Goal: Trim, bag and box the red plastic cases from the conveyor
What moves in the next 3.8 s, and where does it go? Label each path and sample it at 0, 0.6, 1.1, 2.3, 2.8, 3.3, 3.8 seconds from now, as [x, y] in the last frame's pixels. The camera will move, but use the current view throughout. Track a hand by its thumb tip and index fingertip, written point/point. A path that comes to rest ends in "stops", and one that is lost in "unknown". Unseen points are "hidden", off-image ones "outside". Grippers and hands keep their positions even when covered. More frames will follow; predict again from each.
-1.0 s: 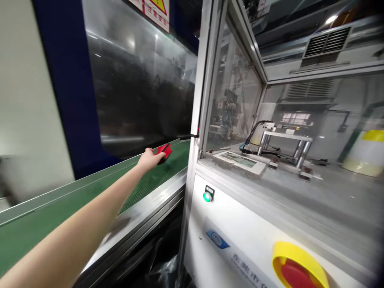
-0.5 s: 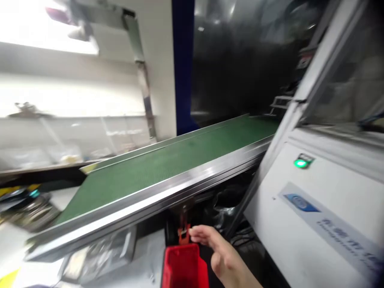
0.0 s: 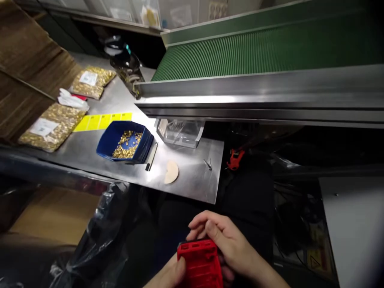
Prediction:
red plastic case with black rim: [201, 266] [227, 278] [241, 286] [196, 267] outside outside outside
left hand: [188, 257]/[228, 255] [207, 266]/outside [218, 265]/outside [189, 272]/[211, 287] outside unknown
right hand: [203, 221]/[189, 228] [228, 232]/[222, 245] [237, 236]/[225, 249] [200, 221]/[196, 229] [218, 264]/[215, 278] [234, 248]/[234, 261] [241, 260]/[248, 262]

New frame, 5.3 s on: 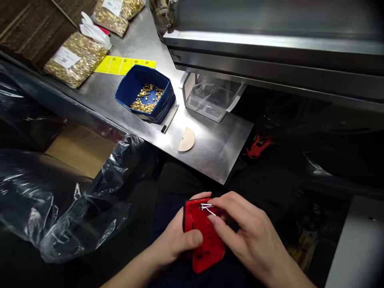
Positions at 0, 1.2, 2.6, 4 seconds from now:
red plastic case with black rim: [203, 235] [208, 237] [194, 214] [217, 207]
small metal nail clipper: [208, 209] [202, 206] [212, 153] [212, 153]
left hand: [199, 236]/[209, 195] [210, 233]/[219, 197] [182, 194]/[206, 187] [222, 233]/[213, 179]
right hand: [214, 218]/[206, 210] [214, 215]/[201, 204] [216, 231]/[207, 210] [221, 200]/[215, 203]

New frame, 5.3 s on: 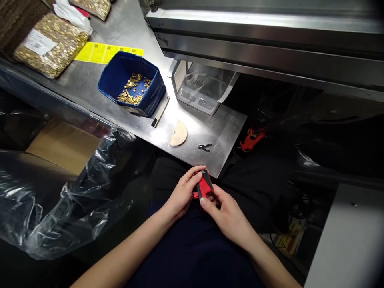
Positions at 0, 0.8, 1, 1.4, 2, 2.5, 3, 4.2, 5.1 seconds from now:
red plastic case with black rim: [204, 186] [199, 191] [201, 192] [204, 193] [203, 191] [192, 187] [167, 177] [167, 223] [174, 227]
beige half-round pad: [179, 134] [179, 134] [179, 134] [179, 134] [179, 134] [179, 134] [179, 134] [187, 230] [193, 234]
left hand: [203, 172]/[207, 167] [195, 167]/[204, 170] [194, 167]/[205, 167] [203, 176]/[212, 172] [206, 215]/[200, 165] [165, 172]/[194, 169] [136, 174]/[165, 155] [163, 194]/[175, 192] [172, 197]/[182, 199]
right hand: [201, 199]/[200, 197] [201, 207]/[198, 198] [201, 209]/[202, 211] [198, 212]/[204, 212] [212, 176]/[204, 189] [214, 177]/[201, 180] [171, 210]/[164, 199] [187, 242]/[187, 241] [192, 236]/[197, 240]

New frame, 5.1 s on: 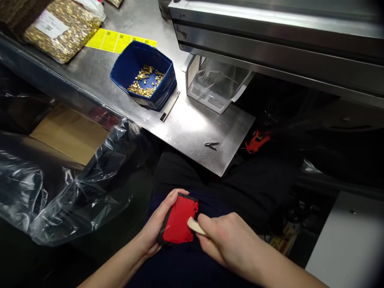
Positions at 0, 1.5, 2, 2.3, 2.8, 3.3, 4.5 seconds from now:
red plastic case with black rim: [179, 219] [178, 217] [179, 214] [175, 207] [158, 190] [160, 192] [181, 195]
beige half-round pad: [197, 227] [197, 223] [194, 205] [189, 185] [173, 128] stops
orange air blow gun: [257, 142] [257, 142] [257, 142] [257, 142] [257, 142] [252, 148] [207, 194]
left hand: [178, 190]/[187, 193] [177, 188]/[187, 193] [181, 187]/[190, 192] [173, 177]/[182, 181] [146, 171]/[157, 165] [150, 175]/[158, 166] [172, 201]/[190, 177]
right hand: [197, 229]/[201, 233] [197, 230]/[202, 233] [193, 222]/[198, 223] [190, 191]/[195, 191] [242, 144]/[240, 146] [261, 152]/[249, 144] [218, 197]/[227, 194]

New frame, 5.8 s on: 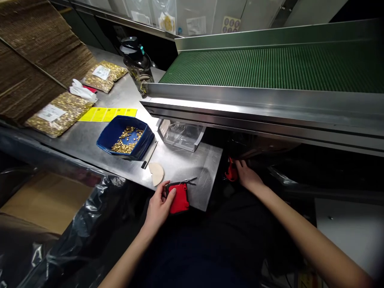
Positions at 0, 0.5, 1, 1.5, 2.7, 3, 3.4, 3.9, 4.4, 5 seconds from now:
red plastic case with black rim: [178, 198] [189, 181] [185, 182] [185, 182] [185, 182] [185, 182] [185, 182] [185, 182] [185, 182] [186, 185]
small clear plastic bag: hidden hidden hidden [180, 135] [156, 191] [159, 183] [160, 185] [175, 203] [162, 205] [163, 223]
left hand: [175, 190]/[171, 183] [184, 177]/[181, 171] [187, 128]/[184, 128] [177, 134]/[176, 140] [140, 185]/[144, 192] [145, 181]/[150, 187] [150, 177]/[156, 183] [167, 203]/[161, 210] [151, 198]/[149, 195] [156, 214]/[150, 224]
right hand: [240, 171]/[235, 162] [254, 187]/[251, 184] [252, 185]/[248, 183] [250, 182]/[247, 180] unknown

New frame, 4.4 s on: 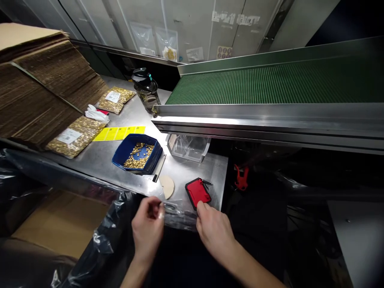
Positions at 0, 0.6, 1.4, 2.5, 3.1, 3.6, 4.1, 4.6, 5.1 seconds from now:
red plastic case with black rim: [198, 193] [199, 195] [204, 229] [210, 208] [201, 247] [195, 262] [191, 255] [192, 262] [198, 240]
small clear plastic bag: [179, 215] [181, 235] [196, 212] [210, 204] [205, 241] [199, 255] [193, 242] [193, 254] [199, 236]
left hand: [169, 209]/[167, 206] [174, 226]/[167, 237] [194, 207]/[189, 216] [215, 235]/[217, 243] [210, 276]/[209, 217] [183, 270]/[205, 223] [185, 233]/[202, 226] [191, 236]/[200, 239] [207, 252]/[208, 231]
right hand: [200, 216]/[197, 217] [203, 206]/[202, 209] [217, 247]/[210, 247] [216, 221]/[211, 213] [218, 258]/[214, 257] [211, 243]/[205, 233] [215, 222]/[210, 203] [199, 233]/[197, 234] [207, 227]/[209, 228]

